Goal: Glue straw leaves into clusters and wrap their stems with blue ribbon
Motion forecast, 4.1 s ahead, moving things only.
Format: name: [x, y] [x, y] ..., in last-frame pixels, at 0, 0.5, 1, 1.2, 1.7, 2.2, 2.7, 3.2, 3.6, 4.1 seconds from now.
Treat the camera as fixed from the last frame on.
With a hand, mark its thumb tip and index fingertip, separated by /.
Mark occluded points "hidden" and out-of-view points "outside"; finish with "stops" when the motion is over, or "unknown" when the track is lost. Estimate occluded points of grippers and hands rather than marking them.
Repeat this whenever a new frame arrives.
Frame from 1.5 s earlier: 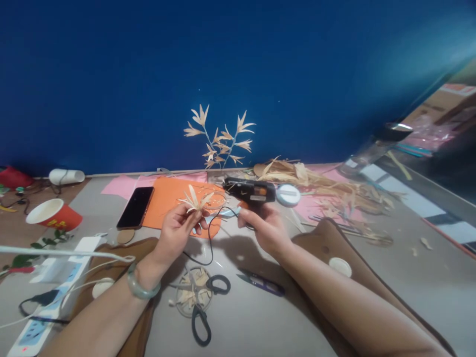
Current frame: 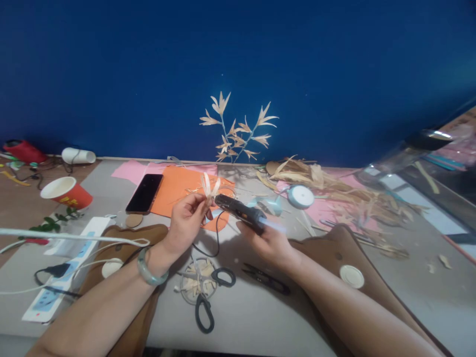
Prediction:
black hot glue gun: [240, 212] [240, 213] [239, 213] [240, 212] [239, 214] [240, 213] [240, 213] [263, 198] [234, 196] [233, 195]
left hand: [214, 199]/[211, 206] [214, 198]/[212, 205] [213, 198]/[211, 205] [214, 198]/[213, 205] [213, 198]/[211, 205] [214, 199]/[211, 206] [214, 198]/[211, 206] [211, 197]/[212, 204] [209, 198]/[212, 203] [217, 204]/[220, 211]
right hand: [241, 222]/[245, 226] [241, 222]/[245, 227] [240, 222]/[245, 228] [240, 221]/[245, 226] [241, 222]/[245, 228] [240, 221]/[243, 226] [240, 221]/[243, 226] [253, 210]/[252, 199] [242, 206]/[240, 192] [237, 205]/[235, 194]

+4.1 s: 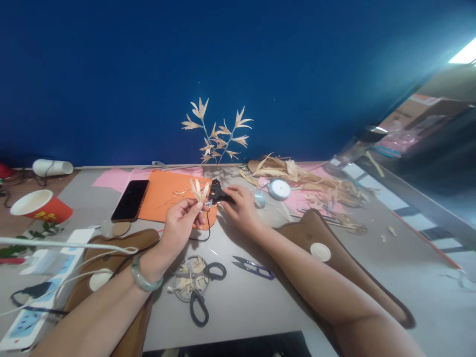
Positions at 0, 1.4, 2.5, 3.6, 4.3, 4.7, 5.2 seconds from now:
straw leaf cluster: [200, 193] [217, 212] [217, 212] [216, 213] [221, 225] stops
left hand: [203, 202]/[206, 208] [211, 220]/[220, 219] [210, 219]/[213, 218] [210, 219]/[209, 217] [214, 222]/[211, 212] [209, 223]/[211, 219] [211, 224]/[213, 221]
right hand: [223, 202]/[220, 192] [226, 207]/[230, 219] [227, 209]/[229, 221] [232, 210]/[235, 222] [230, 214]/[234, 224] stops

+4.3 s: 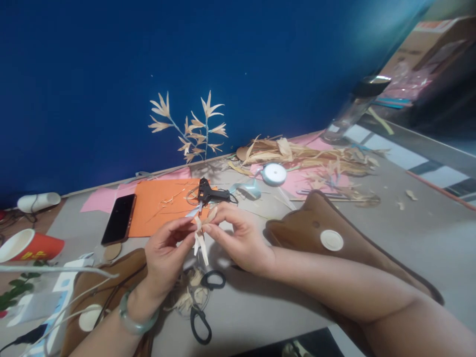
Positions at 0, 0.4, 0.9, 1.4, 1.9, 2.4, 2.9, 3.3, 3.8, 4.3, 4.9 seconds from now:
straw leaf cluster: [199, 238] [197, 237] [197, 241] [201, 244] [193, 248] [198, 244] [198, 244] [198, 243] [198, 241] [198, 239] [195, 229]
left hand: [196, 234]/[191, 222] [192, 235]/[191, 231] [193, 235]/[193, 233] [194, 236]/[193, 232] [195, 239]/[193, 234] [197, 238]/[194, 229] [197, 239]/[197, 230] [198, 237]/[197, 233] stops
right hand: [204, 225]/[210, 236] [205, 226]/[212, 236] [203, 227]/[209, 236] [203, 230]/[205, 237] [204, 230]/[206, 237] [204, 229]/[202, 234] [203, 229]/[202, 236] [203, 229]/[203, 235] [203, 229]/[204, 236] [204, 228]/[204, 234] [202, 233]/[200, 232]

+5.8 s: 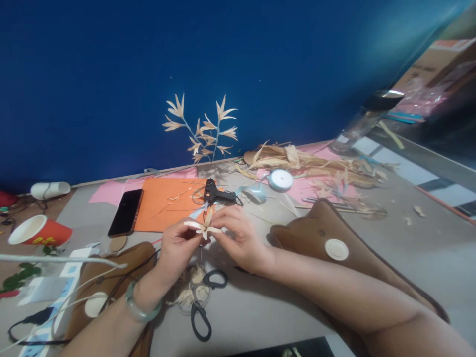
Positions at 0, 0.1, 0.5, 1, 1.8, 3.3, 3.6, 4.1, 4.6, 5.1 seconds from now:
straw leaf cluster: [204, 228] [204, 228] [203, 228] [203, 228] [204, 228] [203, 227] [203, 227] [190, 218] [189, 222] [193, 231]
left hand: [210, 232]/[206, 235] [210, 232]/[206, 235] [209, 233]/[205, 238] [208, 234]/[205, 241] [208, 234]/[204, 240] [208, 233]/[203, 238] [208, 234]/[204, 237] [204, 228]/[200, 234] [205, 232]/[203, 225] [210, 240]/[204, 234]
right hand: [211, 227]/[208, 232] [211, 227]/[208, 231] [210, 228]/[208, 232] [210, 229]/[208, 232] [210, 229]/[208, 234] [210, 229]/[208, 232] [211, 230]/[209, 233] [213, 227]/[212, 231] [202, 237]/[203, 235] [203, 239]/[206, 242]

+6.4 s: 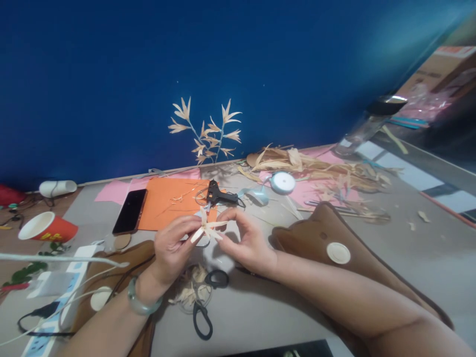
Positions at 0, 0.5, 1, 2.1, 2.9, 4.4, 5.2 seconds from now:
straw leaf cluster: [206, 227] [203, 223] [207, 219] [192, 203] [160, 193] [170, 196] [171, 195]
left hand: [200, 230]/[205, 227] [198, 229]/[203, 224] [201, 231]/[206, 227] [193, 216]/[191, 214] [172, 203]/[168, 204] [184, 211]/[175, 213] [185, 210]/[175, 211]
right hand: [218, 233]/[222, 227] [220, 236]/[228, 235] [222, 246]/[213, 241] [205, 272]/[207, 263] [266, 290]/[272, 291] [346, 197]/[351, 199] [350, 191]/[355, 196]

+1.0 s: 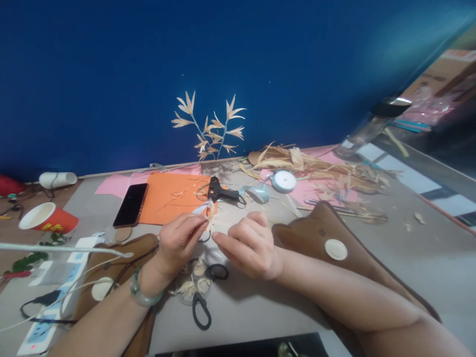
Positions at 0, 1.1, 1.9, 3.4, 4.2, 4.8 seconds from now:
straw leaf cluster: [209, 214] [194, 198] [163, 187] [173, 190] stops
left hand: [202, 226]/[208, 222] [195, 211]/[192, 209] [175, 197]/[170, 198] [186, 206]/[177, 207] stops
right hand: [224, 240]/[216, 235] [206, 266]/[207, 256] [264, 284]/[270, 285] [345, 197]/[350, 200] [350, 191]/[355, 196] unknown

